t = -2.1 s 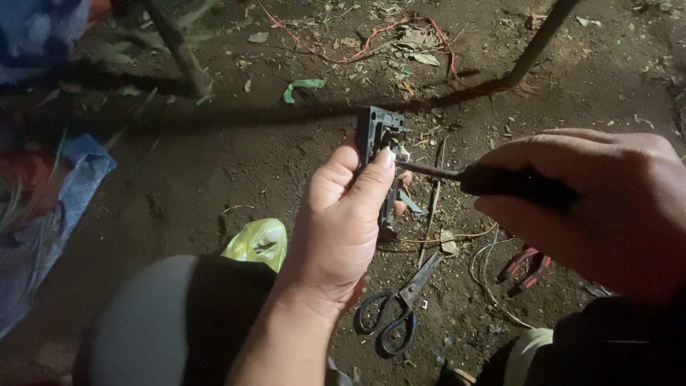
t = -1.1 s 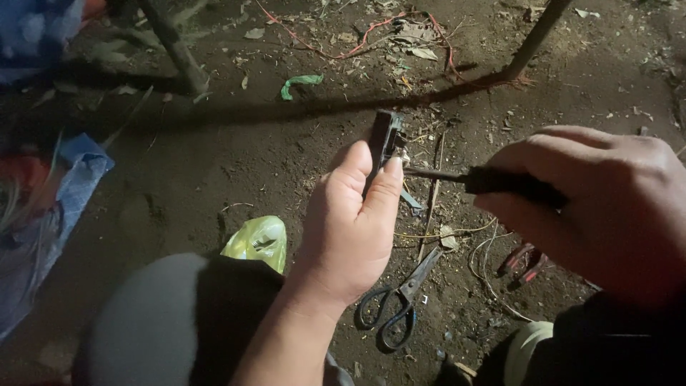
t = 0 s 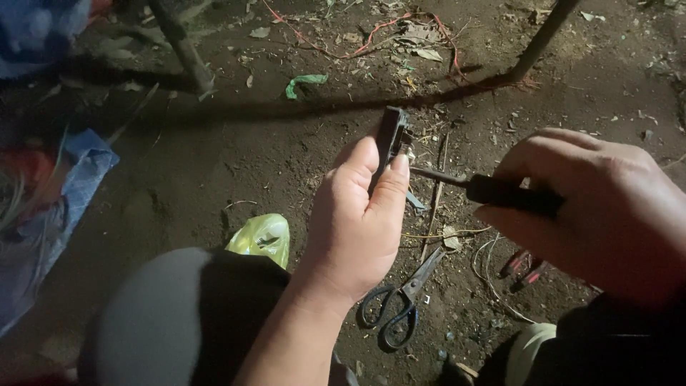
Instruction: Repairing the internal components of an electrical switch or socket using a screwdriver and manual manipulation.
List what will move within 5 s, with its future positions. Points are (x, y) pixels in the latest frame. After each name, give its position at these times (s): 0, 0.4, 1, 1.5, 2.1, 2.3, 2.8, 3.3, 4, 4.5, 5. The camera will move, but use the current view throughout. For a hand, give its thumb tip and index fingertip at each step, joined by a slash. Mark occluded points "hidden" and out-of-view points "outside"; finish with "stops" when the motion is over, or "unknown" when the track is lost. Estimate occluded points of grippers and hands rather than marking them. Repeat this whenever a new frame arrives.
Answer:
black electrical switch base: (388, 157) (392, 173) (397, 169) (417, 157) (413, 153) (417, 155) (412, 153) (402, 157) (395, 153) stops
black-handled screwdriver: (486, 190) (478, 185) (500, 134) (506, 113) (504, 118) (504, 118) (507, 115) (486, 114) (500, 154) stops
left hand: (401, 167)/(408, 174) (393, 156)/(409, 154) (367, 136)/(399, 145) (405, 140)/(428, 109) (419, 147)/(421, 99) (426, 150)/(423, 99) (417, 144)/(423, 100) (384, 129)/(409, 107) (367, 127)/(398, 120) (371, 131)/(399, 120) (376, 133)/(410, 141)
right hand: (494, 220)/(505, 192) (488, 212)/(489, 200) (496, 174)/(500, 183) (471, 156)/(452, 152) (468, 165)/(448, 155) (466, 162)/(448, 152) (465, 161)/(449, 148) (496, 162)/(487, 130) (534, 173)/(507, 144) (531, 176)/(506, 151) (530, 179)/(506, 156)

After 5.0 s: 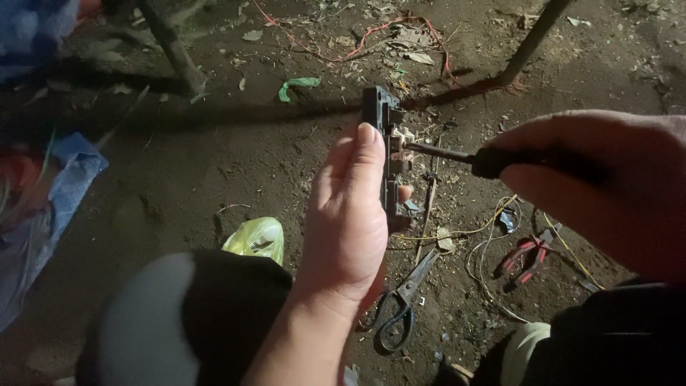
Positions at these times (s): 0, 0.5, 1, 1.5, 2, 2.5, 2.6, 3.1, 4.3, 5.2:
black electrical switch base: (390, 158) (392, 158) (392, 140) (404, 137) (397, 132) (386, 103) (387, 105) (381, 117) (380, 124) (385, 130)
black-handled screwdriver: (495, 162) (496, 166) (497, 173) (503, 176) (499, 179) (492, 165) (491, 165) (485, 167) (479, 174) (482, 182)
left hand: (369, 138)/(403, 146) (375, 142)/(405, 156) (383, 146)/(408, 169) (398, 151)/(416, 169) (394, 144)/(413, 152) (384, 121)/(401, 114) (383, 125)/(400, 129) (383, 135)/(401, 125) (385, 139)/(397, 158) (388, 143)/(401, 164)
right hand: (523, 181)/(500, 159) (519, 181)/(501, 160) (509, 211)/(504, 175) (524, 195)/(506, 185) (514, 215)/(513, 185) (506, 186)/(493, 170) (506, 185)/(489, 171) (498, 184)/(481, 172) (498, 194)/(486, 177) (499, 200)/(489, 194)

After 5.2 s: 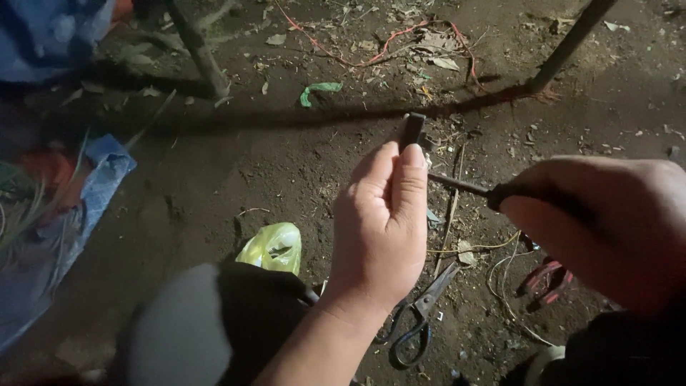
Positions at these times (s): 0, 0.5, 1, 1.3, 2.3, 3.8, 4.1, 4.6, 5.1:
black electrical switch base: (412, 144) (413, 144) (409, 146) (407, 148) (411, 148) (389, 139) (389, 129) (391, 128) (402, 132)
black-handled screwdriver: (506, 197) (506, 192) (500, 202) (498, 203) (502, 200) (474, 190) (470, 190) (479, 187) (480, 196)
left hand: (414, 157)/(426, 178) (414, 156)/(428, 172) (412, 163)/(425, 181) (410, 162)/(420, 173) (414, 163)/(423, 180) (394, 150)/(405, 171) (395, 140)/(409, 162) (392, 141)/(413, 168) (401, 149)/(420, 168)
right hand: (524, 216)/(513, 210) (522, 225)/(521, 200) (518, 225)/(503, 210) (511, 238)/(511, 207) (515, 235)/(512, 204) (486, 216)/(479, 196) (481, 199)/(478, 213) (486, 214)/(480, 198) (491, 211)/(487, 226)

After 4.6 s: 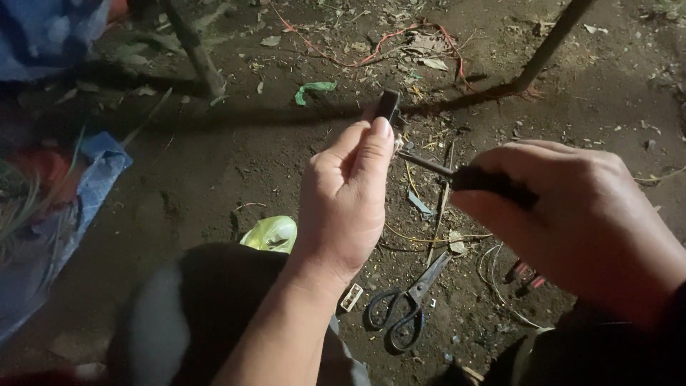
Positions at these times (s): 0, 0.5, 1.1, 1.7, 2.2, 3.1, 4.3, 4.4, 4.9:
black electrical switch base: (382, 120) (392, 124) (386, 117) (380, 113) (378, 112) (382, 148) (378, 161) (384, 170) (400, 191)
black-handled screwdriver: (467, 178) (469, 188) (467, 178) (465, 167) (463, 171) (469, 165) (509, 171) (521, 152) (465, 145)
left hand: (383, 132)/(403, 159) (391, 139)/(411, 159) (388, 132)/(406, 152) (380, 127)/(399, 157) (379, 125)/(394, 157) (378, 126)/(396, 146) (371, 130)/(381, 134) (377, 137)/(388, 142) (394, 155)/(408, 161)
right hand: (474, 204)/(469, 188) (480, 202)/(476, 216) (476, 203)/(469, 185) (483, 192)/(478, 169) (473, 195)/(477, 172) (478, 183)/(483, 151) (519, 189)/(517, 174) (526, 186)/(521, 172) (438, 178)/(428, 150)

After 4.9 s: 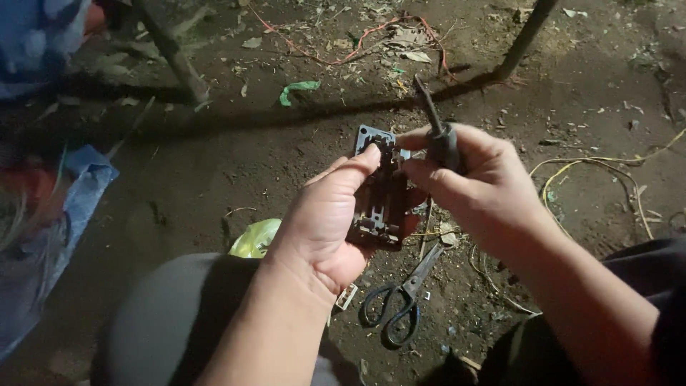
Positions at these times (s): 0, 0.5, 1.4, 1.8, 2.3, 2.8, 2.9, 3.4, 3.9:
black electrical switch base: (379, 188) (375, 190) (376, 194) (376, 189) (357, 176) (355, 171) (365, 176) (382, 181) (372, 175)
black-handled screwdriver: (442, 137) (432, 153) (426, 162) (425, 159) (462, 136) (486, 154) (467, 161) (443, 166) (475, 129)
left hand: (370, 152)/(386, 157) (369, 157)/(384, 160) (374, 158)/(391, 163) (370, 155)/(387, 161) (345, 139)/(362, 145) (347, 136)/(357, 137) (356, 140)/(367, 148) (372, 148)/(387, 145) (359, 144)/(367, 153)
right hand: (417, 172)/(405, 144) (408, 184)/(397, 164) (405, 191)/(397, 161) (403, 190)/(396, 156) (451, 169)/(450, 151) (456, 180)/(457, 166) (439, 181)/(435, 160) (419, 189)/(412, 150) (445, 175)/(437, 139)

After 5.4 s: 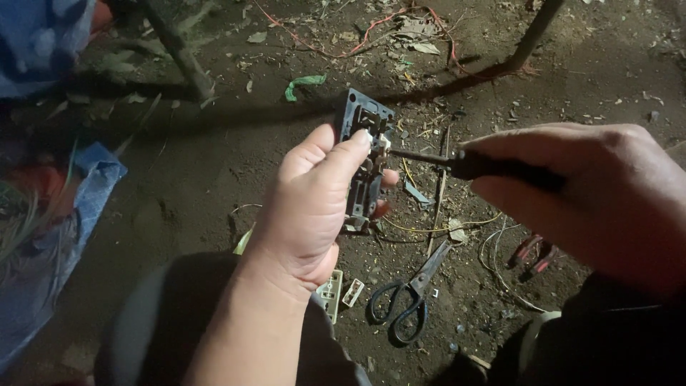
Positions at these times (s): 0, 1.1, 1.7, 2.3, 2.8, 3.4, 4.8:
black electrical switch base: (363, 163) (372, 139) (372, 139) (370, 140) (369, 138) (369, 123) (369, 127)
black-handled screwdriver: (472, 165) (473, 172) (466, 179) (463, 179) (462, 176) (455, 180) (432, 191)
left hand: (362, 140)/(377, 137) (384, 158)/(391, 170) (384, 158)/(393, 166) (382, 157)/(391, 166) (381, 155)/(391, 160) (373, 131)/(382, 174) (362, 130)/(375, 165)
right hand: (495, 195)/(473, 158) (487, 198)/(477, 172) (477, 209)/(480, 186) (475, 203)/(474, 180) (479, 203)/(477, 178) (470, 204)/(465, 187) (439, 216)/(453, 183)

